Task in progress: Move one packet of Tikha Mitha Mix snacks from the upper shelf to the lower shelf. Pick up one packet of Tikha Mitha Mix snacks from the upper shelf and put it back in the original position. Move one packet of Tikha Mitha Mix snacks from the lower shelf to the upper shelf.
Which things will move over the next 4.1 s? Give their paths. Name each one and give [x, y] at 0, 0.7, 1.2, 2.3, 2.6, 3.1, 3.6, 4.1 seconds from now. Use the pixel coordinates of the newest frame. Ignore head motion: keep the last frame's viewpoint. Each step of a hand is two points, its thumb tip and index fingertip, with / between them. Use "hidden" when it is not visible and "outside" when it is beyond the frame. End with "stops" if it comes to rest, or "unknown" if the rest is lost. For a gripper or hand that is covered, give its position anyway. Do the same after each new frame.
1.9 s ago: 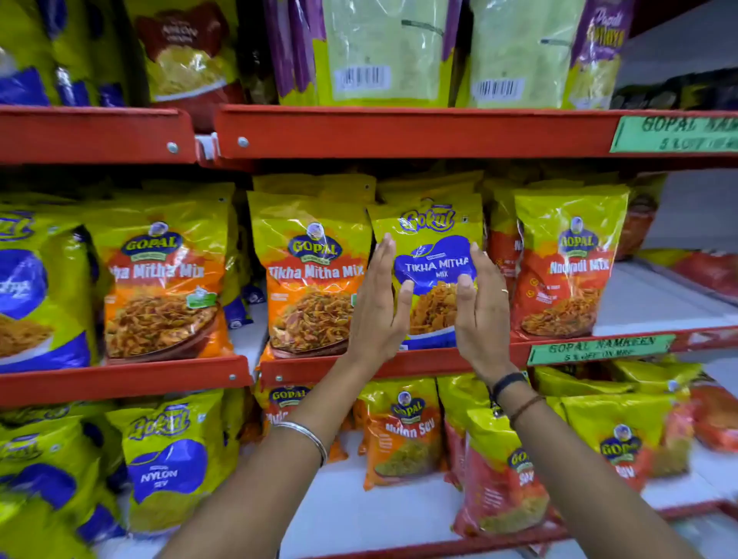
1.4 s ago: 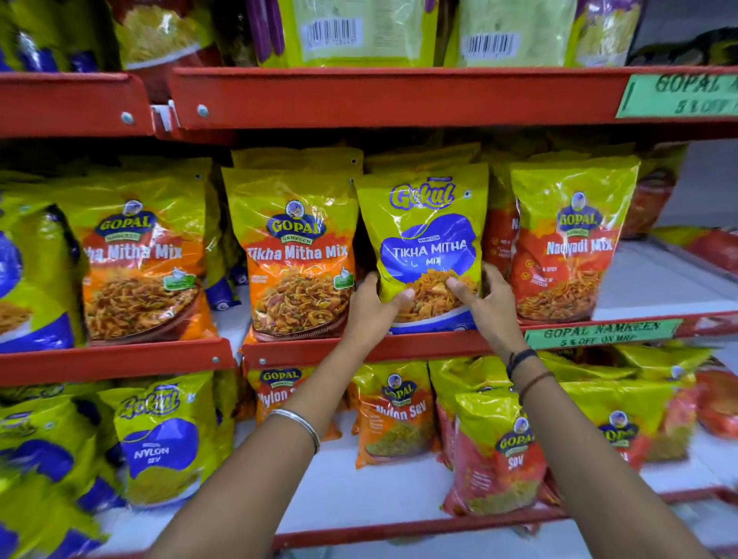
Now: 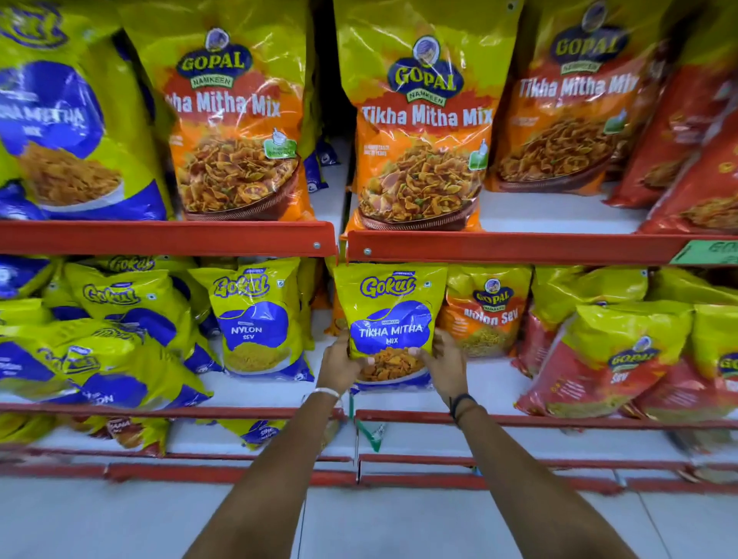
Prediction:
yellow and orange Gopal Tikha Mitha Mix packet: [228, 115] [228, 115] [225, 117] [430, 270] [538, 176] [595, 116] [590, 122] [590, 122]
left hand: [378, 363]/[362, 335] [206, 169]/[165, 146] [214, 196]/[192, 159] [420, 345]/[388, 315] [505, 266]/[474, 219] [576, 181]/[530, 144] [501, 218]/[505, 185] [377, 355]/[348, 326]
right hand: [411, 353]/[422, 335] [275, 184]/[302, 160] [249, 185]/[276, 147] [461, 328]/[479, 296] [563, 257]/[582, 217] [621, 179]/[642, 148] [567, 238]/[584, 215] [409, 357]/[429, 329]

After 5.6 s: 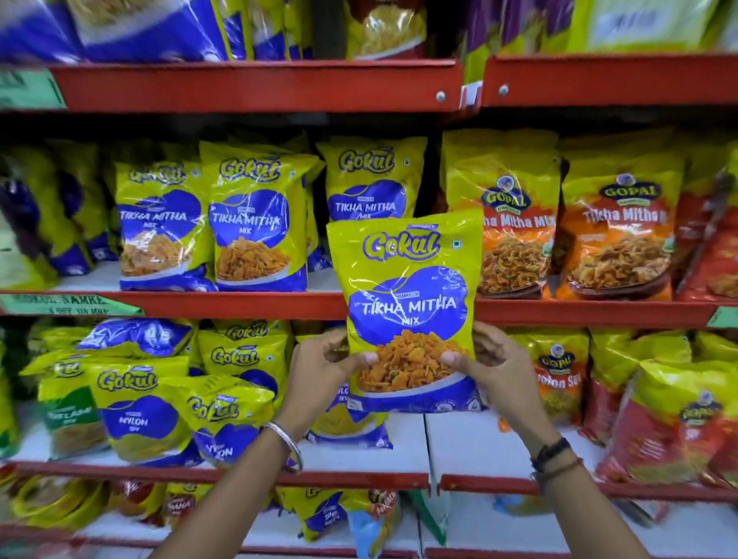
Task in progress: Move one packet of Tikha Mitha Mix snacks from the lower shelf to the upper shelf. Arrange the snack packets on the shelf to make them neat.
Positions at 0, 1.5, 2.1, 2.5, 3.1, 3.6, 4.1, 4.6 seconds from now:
yellow and blue Gokul Tikha Mitha Mix packet: [408, 311] [375, 225] [373, 217] [369, 221] stops
yellow and orange Gopal Tikha Mitha Mix packet: [620, 225] [620, 225] [620, 225] [620, 225] [620, 225] [605, 229] [627, 221] [627, 221]
left hand: [377, 355]/[374, 338] [336, 168]/[333, 167] [362, 233]/[350, 199] [443, 235]/[430, 196] [513, 234]/[509, 197] [569, 167]/[563, 173] [621, 208]/[614, 170] [620, 249]/[614, 208]
right hand: [444, 359]/[452, 321] [426, 156]/[428, 161] [387, 231]/[402, 198] [476, 232]/[490, 198] [558, 235]/[569, 198] [670, 181]/[662, 175] [658, 219]/[681, 194] [640, 249]/[665, 213]

